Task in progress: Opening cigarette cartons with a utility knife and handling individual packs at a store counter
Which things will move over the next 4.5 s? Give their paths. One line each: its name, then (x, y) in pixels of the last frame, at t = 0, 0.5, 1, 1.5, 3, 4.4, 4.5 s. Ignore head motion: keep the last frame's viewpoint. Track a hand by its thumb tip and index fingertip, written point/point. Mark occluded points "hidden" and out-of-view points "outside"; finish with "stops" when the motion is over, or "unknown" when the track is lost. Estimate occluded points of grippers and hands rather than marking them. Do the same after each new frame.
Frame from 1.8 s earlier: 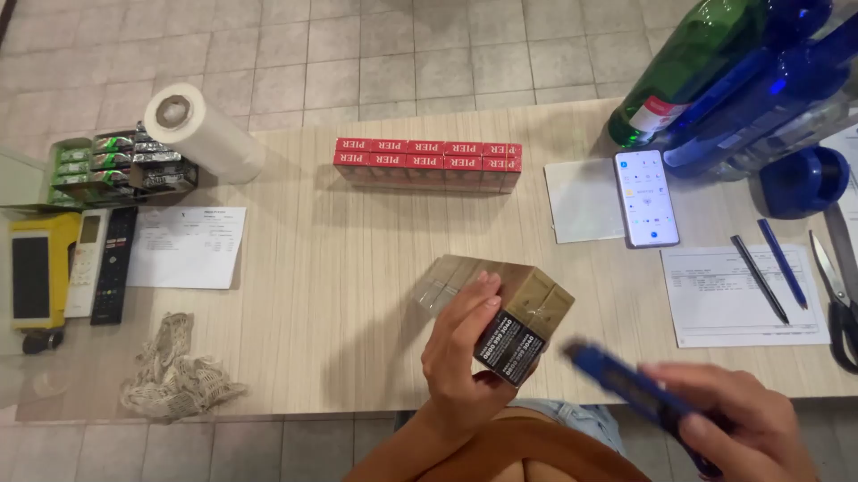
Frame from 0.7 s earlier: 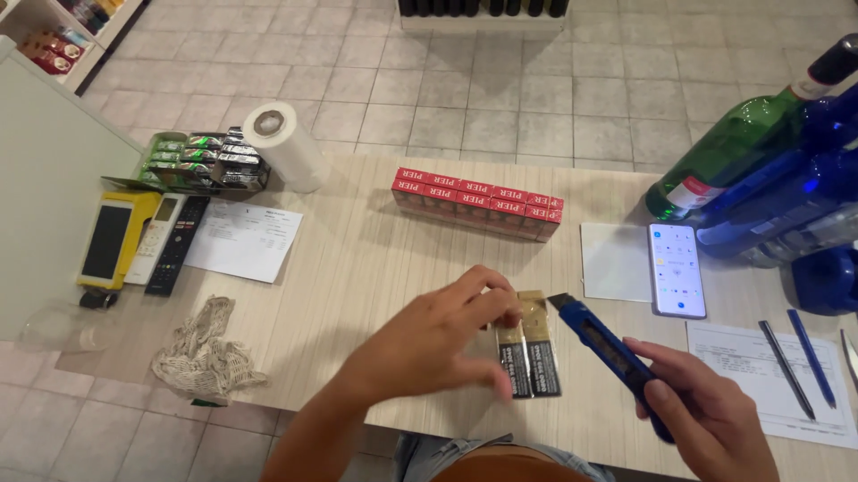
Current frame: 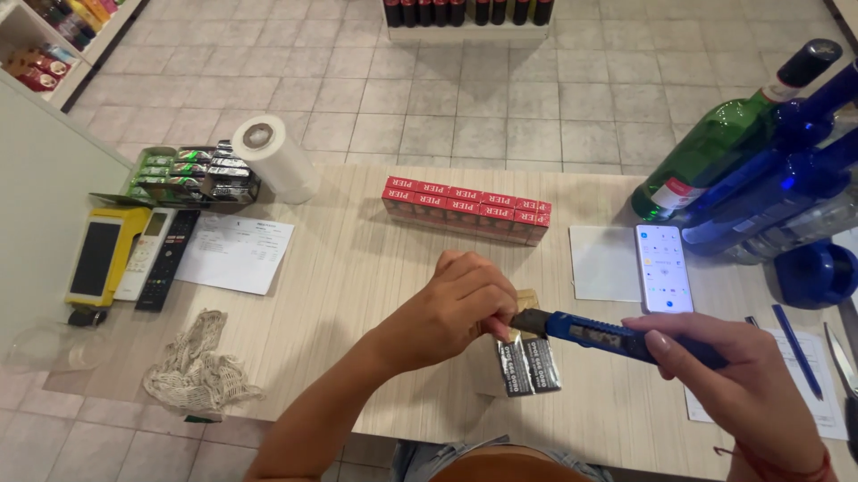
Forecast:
blue utility knife: (610, 337) (628, 327) (584, 331) (595, 329) (613, 372) stops
gold and black cigarette carton: (523, 348) (517, 312) (514, 302) (510, 304) (514, 361) (491, 377) (490, 376)
left hand: (518, 326)/(500, 320) (531, 317)/(515, 302) (508, 287)/(518, 296) (492, 301)/(489, 303) (398, 289)/(412, 288) (492, 334)/(487, 337) (489, 318)/(476, 330)
right hand: (654, 339)/(627, 331) (663, 334)/(643, 311) (612, 356)/(605, 324) (628, 342)/(622, 325) (502, 394)/(499, 338) (503, 390)/(502, 371) (500, 389)/(526, 394)

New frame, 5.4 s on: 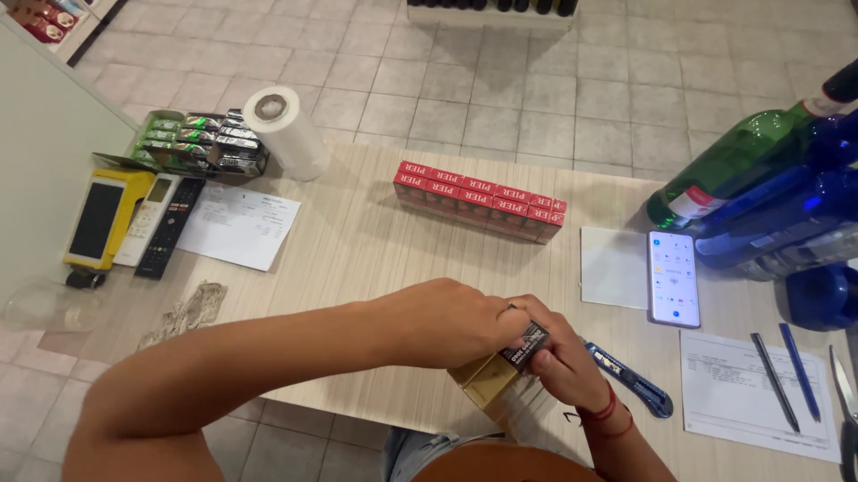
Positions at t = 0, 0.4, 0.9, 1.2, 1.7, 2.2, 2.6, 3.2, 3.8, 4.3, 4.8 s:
blue utility knife: (630, 380) (630, 380) (630, 380) (630, 380) (630, 380) (630, 380) (622, 373) (619, 365) (487, 368) (417, 373) (417, 367)
gold and black cigarette carton: (507, 372) (504, 374) (498, 377) (499, 386) (488, 313) (476, 320) (458, 293) (467, 337) (472, 309) (469, 302) (461, 304)
left hand: (487, 338)/(485, 334) (494, 309)/(493, 310) (492, 334)/(516, 312) (477, 317)/(504, 293) (478, 258)/(476, 242) (466, 268)/(462, 260) (383, 242)/(400, 238) (368, 333)/(376, 310) (385, 342)/(377, 341) (382, 343)/(377, 345) (377, 339)/(372, 345)
right hand: (539, 350)/(493, 316) (522, 343)/(499, 314) (512, 364)/(496, 343) (485, 348)/(480, 343) (469, 299)/(479, 259) (452, 318)/(471, 279) (564, 353)/(573, 320) (623, 384)/(636, 377) (476, 374)/(482, 342) (423, 393)/(414, 374) (420, 387)/(413, 369)

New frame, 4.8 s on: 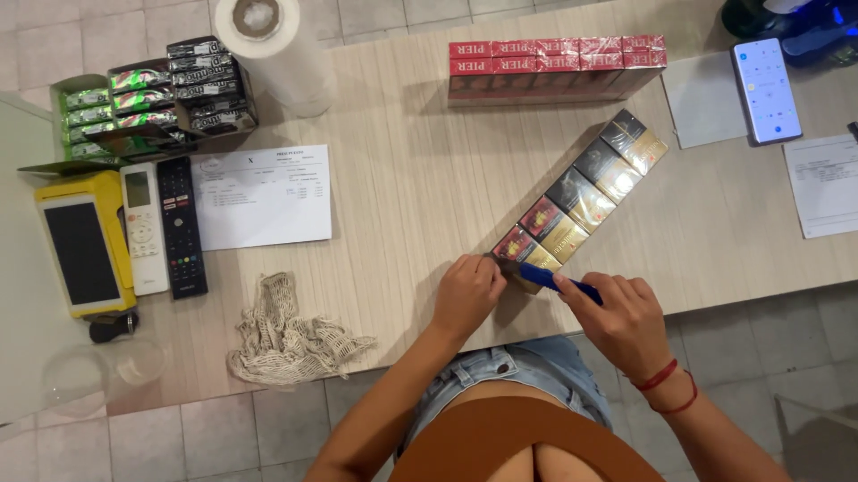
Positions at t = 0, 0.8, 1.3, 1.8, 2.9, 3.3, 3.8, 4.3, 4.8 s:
blue utility knife: (547, 278) (595, 247) (586, 295) (634, 308) (657, 195) (652, 203) (653, 201) (629, 279) (629, 279)
gold and black cigarette carton: (579, 198) (603, 172) (576, 214) (571, 236) (514, 243) (515, 240) (519, 238) stops
left hand: (494, 267)/(489, 275) (518, 229)/(511, 198) (500, 291)/(487, 277) (528, 304)/(573, 321) (606, 243)/(594, 186) (609, 248)/(614, 195) (603, 234)/(608, 203) (602, 229)/(607, 202) (600, 220)/(599, 206)
right hand: (570, 297)/(557, 282) (611, 268)/(605, 253) (581, 317)/(583, 302) (624, 325)/(628, 312) (628, 205)/(618, 193) (614, 230)/(614, 210) (616, 230)/(621, 216) (666, 278)/(653, 236) (616, 227)/(621, 206)

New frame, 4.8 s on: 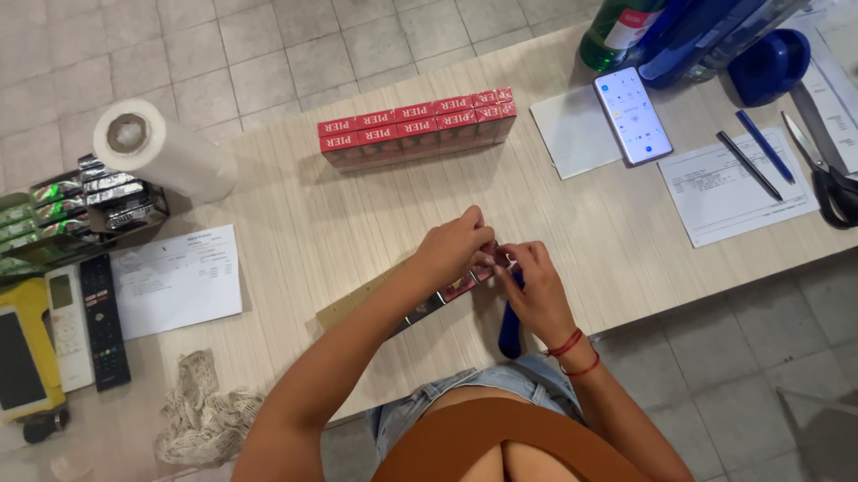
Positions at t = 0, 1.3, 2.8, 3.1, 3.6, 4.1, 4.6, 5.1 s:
gold and black cigarette carton: (418, 292) (411, 293) (435, 280) (455, 259) (422, 246) (409, 260) (396, 250) (394, 258)
left hand: (490, 261)/(488, 248) (487, 258)/(486, 239) (495, 303)/(481, 220) (485, 306)/(469, 194) (432, 303)/(398, 175) (444, 326)/(369, 232) (371, 288)/(346, 230) (386, 298)/(352, 249)
right hand: (497, 269)/(498, 248) (488, 260)/(494, 247) (516, 270)/(517, 277) (493, 299)/(499, 286) (495, 259)/(497, 264) (444, 265)/(421, 248) (454, 244)/(429, 234) (444, 293)/(454, 190)

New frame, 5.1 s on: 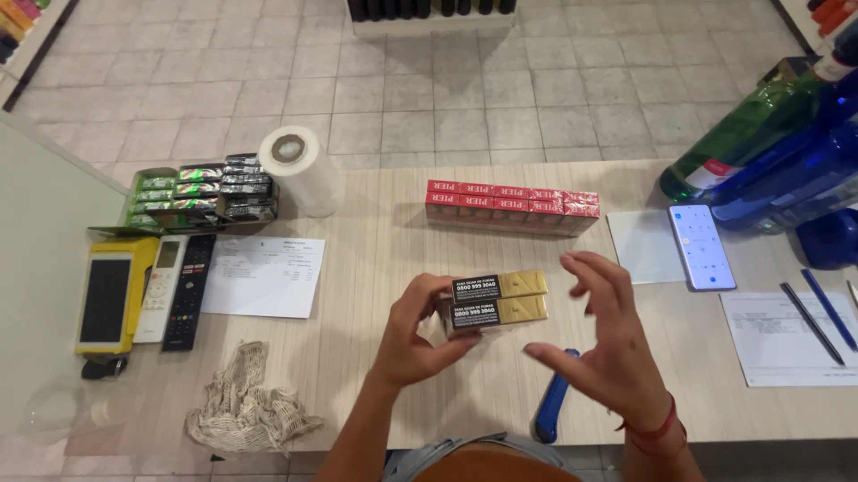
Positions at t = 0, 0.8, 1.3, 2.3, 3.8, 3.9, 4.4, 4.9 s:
gold and black cigarette carton: (495, 304) (491, 318) (493, 323) (481, 312) (428, 347) (436, 351) (474, 333) (479, 343)
clear plastic wrapper: hidden hidden hidden hidden (429, 300) (463, 300) (463, 273) (441, 319)
left hand: (476, 337)/(461, 286) (487, 350)/(465, 300) (498, 349)/(475, 304) (486, 339)/(461, 296) (428, 371)/(438, 307) (418, 361)/(452, 305) (480, 350)/(476, 263) (420, 292)/(429, 318)
right hand: (527, 349)/(564, 262) (608, 300)/(580, 282) (527, 308)/(582, 248) (552, 328)/(567, 247) (502, 274)/(518, 298) (483, 288)/(501, 307) (472, 334)/(480, 285) (495, 323)/(506, 282)

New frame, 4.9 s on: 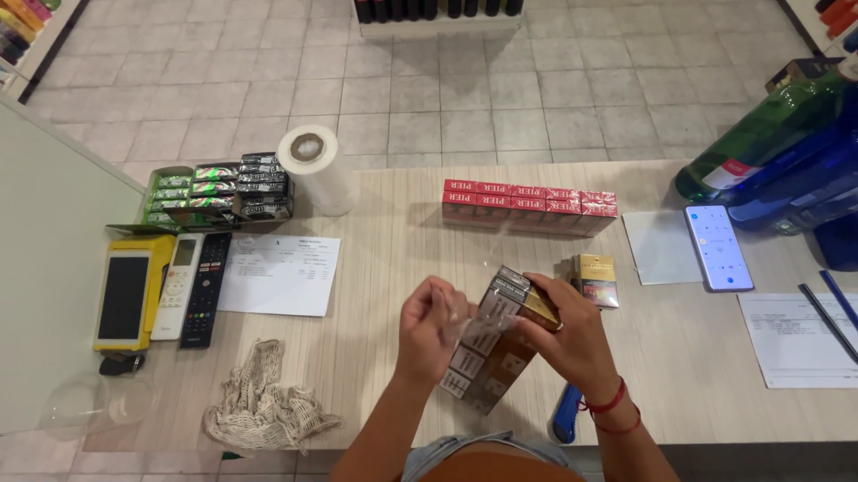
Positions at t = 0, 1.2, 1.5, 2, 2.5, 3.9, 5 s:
gold and black cigarette carton: (500, 337) (454, 369) (449, 369) (459, 328) (464, 330) (467, 326) (455, 309)
clear plastic wrapper: (463, 313) (463, 414) (454, 412) (473, 354) (468, 387) (442, 375) (365, 379)
left hand: (441, 287)/(450, 312) (461, 373)/(448, 351) (452, 420)/(475, 356) (481, 356)/(486, 359) (462, 380)/(469, 381) (457, 355)/(426, 369) (347, 366)/(344, 363)
right hand: (514, 319)/(525, 277) (572, 298)/(547, 285) (556, 292)/(519, 263) (493, 345)/(507, 290) (491, 346)/(501, 298) (472, 376)/(491, 323) (543, 252)/(555, 233)

